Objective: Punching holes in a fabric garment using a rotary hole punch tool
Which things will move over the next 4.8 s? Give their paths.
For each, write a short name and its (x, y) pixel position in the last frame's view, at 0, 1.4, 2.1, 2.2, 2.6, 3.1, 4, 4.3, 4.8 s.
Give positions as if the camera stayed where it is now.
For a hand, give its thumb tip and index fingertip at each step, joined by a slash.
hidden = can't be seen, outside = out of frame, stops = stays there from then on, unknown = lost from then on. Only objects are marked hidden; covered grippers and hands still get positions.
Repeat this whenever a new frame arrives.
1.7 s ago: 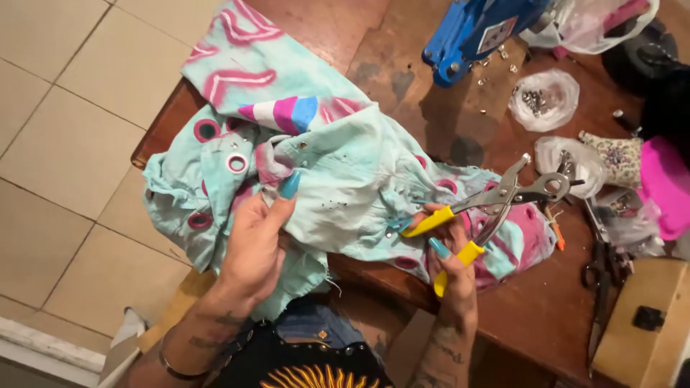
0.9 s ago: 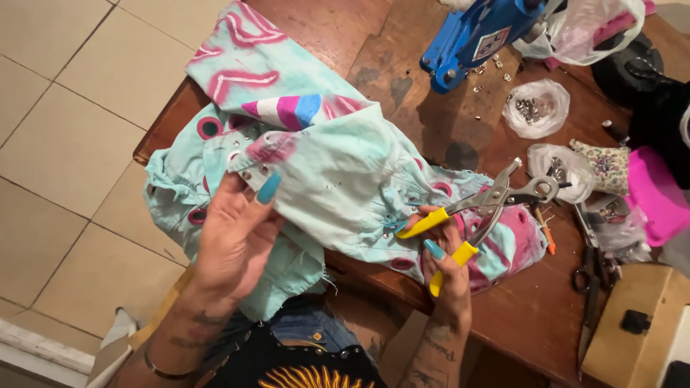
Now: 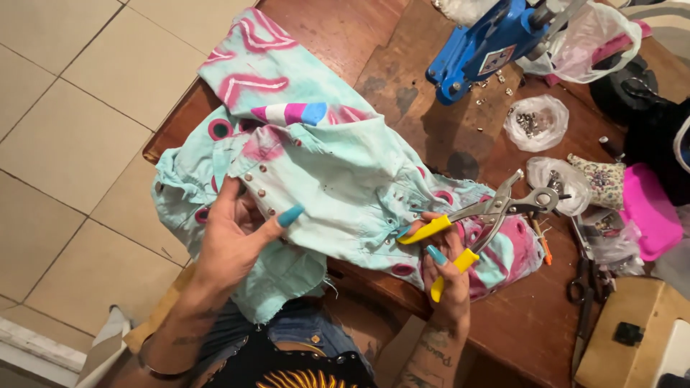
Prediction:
yellow-handled rotary hole punch: (485, 218) (322, 307) (339, 269) (341, 267) (325, 286) (330, 279) (338, 285) (347, 276) (348, 272)
mint and pink painted garment with grommets: (321, 176) (308, 183) (315, 176) (314, 174) (312, 173) (317, 174) (319, 177) (314, 177) (312, 177)
left hand: (293, 216)/(275, 178) (278, 250)/(293, 209) (304, 259)/(313, 217) (293, 252)/(300, 209) (302, 211)/(300, 192) (312, 220)/(304, 221) (339, 219)/(335, 202) (334, 224)/(297, 162) (322, 226)/(317, 199)
right hand: (434, 263)/(425, 217) outside/(276, 339) (306, 312)/(294, 314) (309, 308)/(300, 298) (297, 324)/(296, 310) (301, 315)/(292, 300) (309, 317)/(309, 298) (316, 304)/(317, 287) (316, 294)/(317, 293)

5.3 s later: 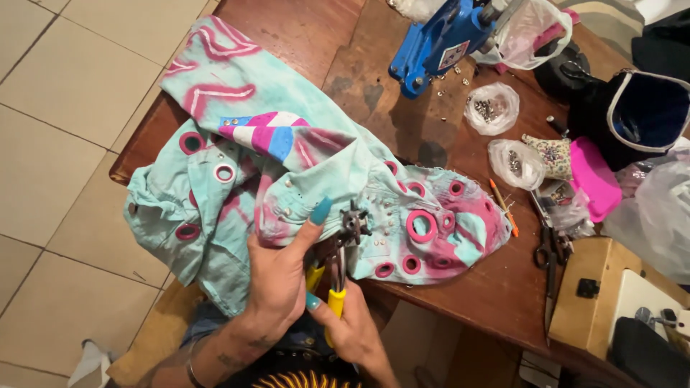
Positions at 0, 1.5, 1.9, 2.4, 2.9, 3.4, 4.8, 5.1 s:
mint and pink painted garment with grommets: (289, 181) (278, 178) (278, 179) (278, 178) (281, 179) (278, 180) (268, 182) (269, 182)
left hand: (316, 219)/(268, 178) (299, 204)/(291, 196) (316, 217)/(293, 182) (306, 218)/(263, 176) (292, 220)/(286, 212) (287, 222)/(275, 194) (286, 215)/(272, 188) (284, 212)/(264, 176)
right hand: (310, 297)/(302, 277) (307, 290)/(303, 283) (302, 283)/(304, 265) (302, 285)/(298, 263) (303, 287)/(303, 277) (305, 282)/(309, 279) (299, 290)/(296, 281) (304, 294)/(294, 285)

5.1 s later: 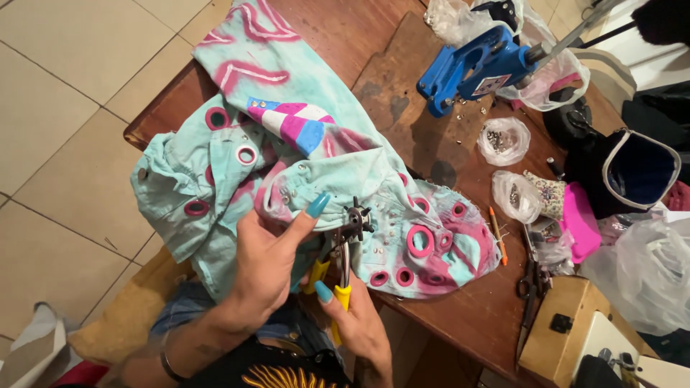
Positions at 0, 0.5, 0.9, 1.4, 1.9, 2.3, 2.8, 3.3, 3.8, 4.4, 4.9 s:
left hand: (318, 205)/(299, 166) (325, 209)/(317, 187) (328, 213)/(285, 163) (325, 214)/(286, 162) (324, 219)/(285, 166) (323, 218)/(289, 167) (315, 210)/(286, 164) (315, 195)/(285, 160) (325, 204)/(289, 166) (323, 216)/(316, 205) (322, 216)/(305, 229)

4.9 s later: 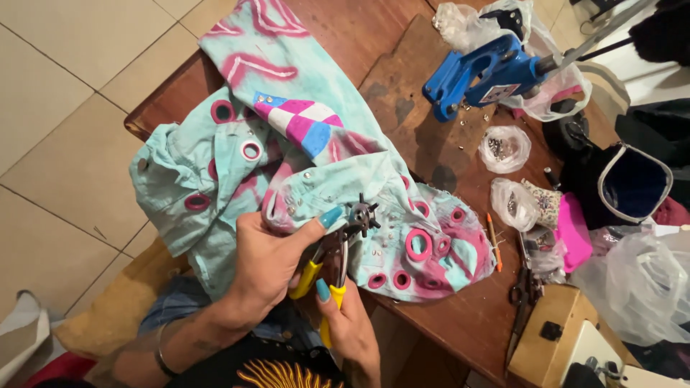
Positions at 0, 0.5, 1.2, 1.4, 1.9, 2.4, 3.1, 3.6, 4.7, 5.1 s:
left hand: (327, 217)/(310, 230) (325, 218)/(302, 237) (322, 216)/(305, 235) (321, 216)/(300, 238) (320, 221)/(298, 241) (322, 220)/(298, 245) (324, 221)/(301, 234) (326, 219)/(320, 217) (318, 219)/(289, 169) (322, 223)/(325, 218)
right hand: (319, 285)/(294, 285) (317, 284)/(299, 284) (312, 287)/(303, 264) (310, 288)/(301, 280) (305, 283)/(300, 293) (305, 275)/(312, 295) (306, 286)/(303, 268) (308, 288)/(307, 264) (314, 286)/(309, 279) (318, 288)/(305, 269)

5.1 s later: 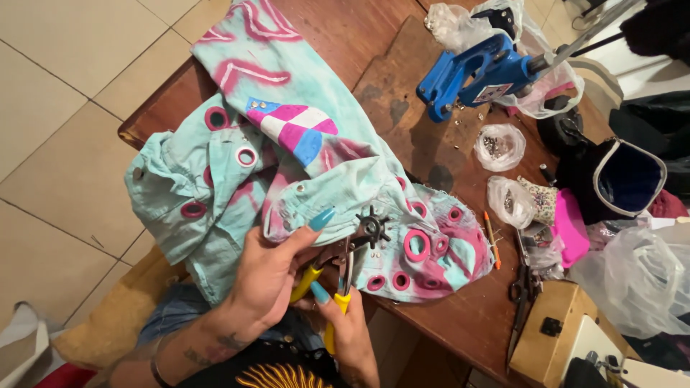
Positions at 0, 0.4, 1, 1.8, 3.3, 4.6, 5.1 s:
yellow-handled rotary hole punch: (343, 269) (340, 267) (340, 269) (339, 272) (358, 255) (354, 251) (353, 251)
mint and pink painted garment with grommets: (305, 176) (305, 175) (304, 173) (300, 178) (348, 157) (317, 156) (316, 156)
left hand: (319, 227)/(322, 222) (313, 223)/(314, 211) (332, 222)/(319, 200) (328, 218)/(308, 182) (373, 187)/(351, 157) (345, 186)/(323, 157) (340, 183)/(317, 155)
right hand: (317, 292)/(303, 273) (317, 282)/(306, 284) (321, 285)/(319, 297) (321, 283)/(316, 290) (344, 268)/(353, 288) (342, 263)/(326, 259) (338, 260)/(330, 275)

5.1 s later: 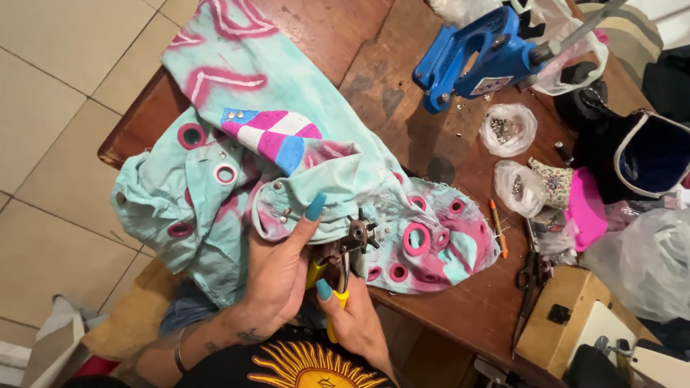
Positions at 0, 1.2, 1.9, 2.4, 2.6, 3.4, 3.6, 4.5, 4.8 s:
mint and pink painted garment with grommets: (292, 182) (285, 182) (285, 184) (281, 185) (282, 185) (279, 184) (282, 183) (275, 188) (275, 188)
left hand: (318, 211)/(296, 178) (313, 218)/(317, 208) (310, 199)/(278, 181) (314, 198)/(304, 173) (325, 212)/(313, 185) (316, 220)/(310, 207) (315, 233)/(299, 229) (313, 217)/(291, 187) (316, 203)/(287, 177)
right hand: (323, 285)/(320, 292) (317, 284)/(298, 289) (317, 284)/(300, 287) (311, 283)/(302, 299) (311, 283)/(304, 294) (316, 281)/(318, 297) (317, 283)/(314, 297) (311, 285)/(303, 302) (312, 286)/(319, 307)

